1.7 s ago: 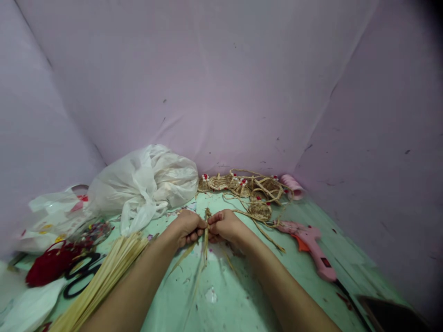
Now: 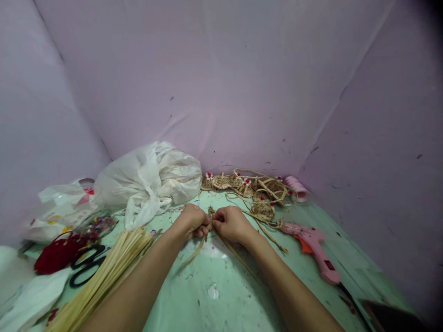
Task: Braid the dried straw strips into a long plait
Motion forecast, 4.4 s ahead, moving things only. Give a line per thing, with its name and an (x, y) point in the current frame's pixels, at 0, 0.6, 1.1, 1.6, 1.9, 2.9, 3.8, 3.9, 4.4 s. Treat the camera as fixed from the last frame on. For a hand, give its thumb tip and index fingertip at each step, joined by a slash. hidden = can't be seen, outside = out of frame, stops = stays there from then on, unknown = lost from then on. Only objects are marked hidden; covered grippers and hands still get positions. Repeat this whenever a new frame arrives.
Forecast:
left hand: (210, 221)/(211, 224) (208, 224)/(210, 225) (214, 217)/(209, 226) (211, 220)/(209, 225) (207, 221)/(207, 226) (216, 228)/(216, 233) (212, 220)/(210, 223) (210, 224)/(210, 225) (209, 224)/(208, 226)
right hand: (217, 224)/(212, 225) (219, 225)/(214, 227) (214, 219)/(213, 225) (214, 223)/(212, 227) (212, 222)/(213, 225) (218, 223)/(217, 223) (217, 221)/(215, 223) (218, 222)/(215, 221) (212, 231)/(211, 233)

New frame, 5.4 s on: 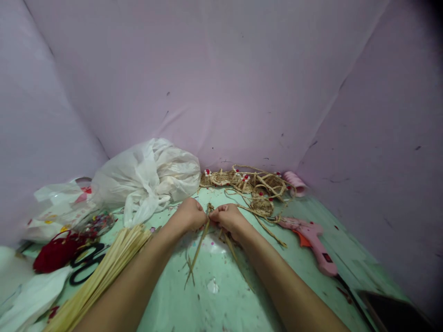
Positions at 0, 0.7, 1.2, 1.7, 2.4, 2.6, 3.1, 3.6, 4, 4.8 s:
left hand: (206, 223)/(205, 227) (203, 214)/(208, 213) (213, 224)/(208, 224) (207, 224)/(203, 224) (208, 223)/(205, 225) (203, 226)/(205, 229) (163, 242)/(165, 249) (143, 286)/(142, 297) (196, 225)/(199, 227) (211, 222)/(207, 227)
right hand: (212, 220)/(212, 221) (214, 219)/(213, 216) (220, 224)/(216, 221) (214, 229)/(213, 231) (212, 223)/(214, 224) stops

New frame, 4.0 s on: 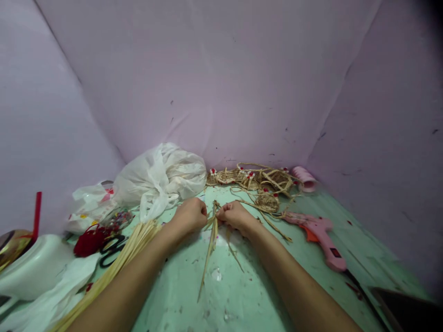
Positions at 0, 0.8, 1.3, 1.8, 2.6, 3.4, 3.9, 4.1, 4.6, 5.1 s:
dried straw strip: hidden (208, 246) (230, 264) (238, 262) (244, 248) (247, 254) (235, 241) (234, 242) hidden hidden
left hand: (202, 220)/(205, 221) (214, 217)/(211, 221) (215, 218)/(210, 215) (218, 218)/(213, 221) (217, 217)/(211, 221) (214, 218)/(209, 220) (213, 217)/(206, 218) (212, 217)/(206, 218) (207, 222)/(206, 225) (221, 233)/(221, 234)
right hand: (218, 218)/(218, 220) (218, 218)/(216, 220) (218, 216)/(218, 217) (219, 216)/(219, 217) (219, 217)/(219, 220) (217, 223)/(219, 225) (222, 205)/(223, 208) (217, 212)/(217, 213) (214, 221)/(215, 222) (215, 221)/(219, 221)

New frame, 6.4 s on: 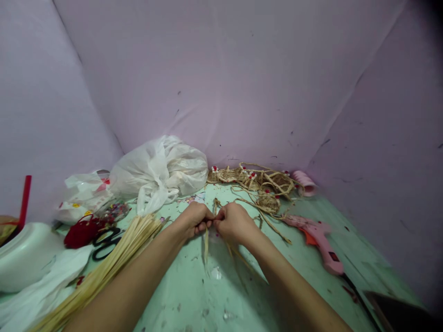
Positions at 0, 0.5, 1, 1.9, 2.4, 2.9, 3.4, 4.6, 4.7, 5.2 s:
right hand: (218, 223)/(216, 227) (223, 210)/(221, 213) (216, 221)/(217, 222) (218, 221)/(217, 220) (220, 224)/(218, 223) (221, 225)/(221, 226) (223, 208)/(224, 213) (217, 226)/(216, 223) stops

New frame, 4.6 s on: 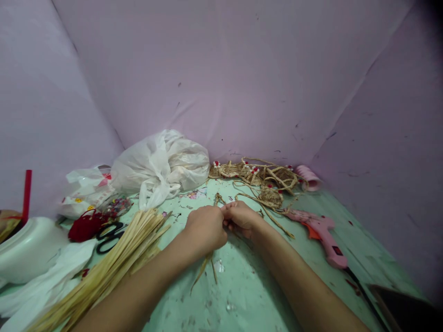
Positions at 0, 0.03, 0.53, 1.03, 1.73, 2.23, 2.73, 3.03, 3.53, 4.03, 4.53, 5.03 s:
braided straw plait: (219, 204) (219, 204) (217, 210) (218, 210) (220, 210) (218, 210) (217, 212) (215, 212) (216, 208) stops
dried straw strip: hidden hidden hidden hidden hidden hidden (165, 222) (285, 197) (252, 239) (250, 250) (233, 260) (206, 251)
left hand: (224, 232)/(222, 231) (223, 230)/(220, 230) (218, 218)/(220, 221) (218, 219)/(214, 219) (227, 223)/(227, 222) unknown
right hand: (219, 220)/(218, 218) (219, 220)/(219, 218) (220, 218)/(219, 217) (226, 221)/(223, 224) (212, 204)/(209, 208) (164, 236)/(162, 243) (171, 187)/(176, 187) (240, 165)/(248, 167) (229, 211)/(225, 213) (224, 216)/(220, 220) (226, 220)/(224, 223) (221, 217)/(225, 218)

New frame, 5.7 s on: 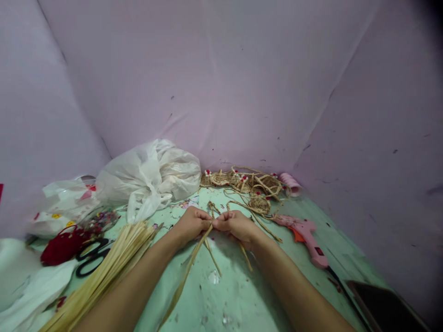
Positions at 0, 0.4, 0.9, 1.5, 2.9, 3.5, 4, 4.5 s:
dried straw strip: (186, 275) (190, 279) (191, 281) (196, 297) (177, 282) (184, 276) (181, 274) (182, 278)
left hand: (215, 224)/(211, 230) (213, 225)/(210, 229) (210, 230)/(212, 233) (213, 238)/(213, 238) (199, 253)/(196, 253) (210, 221)/(209, 229) (214, 232)/(211, 235) (210, 231)/(211, 235)
right hand: (211, 224)/(218, 226) (212, 227)/(218, 226) (213, 226)/(216, 226) (215, 229)/(216, 225) (213, 228)/(214, 223) (214, 228)/(214, 224) (220, 234)/(219, 234) (216, 239)/(214, 241)

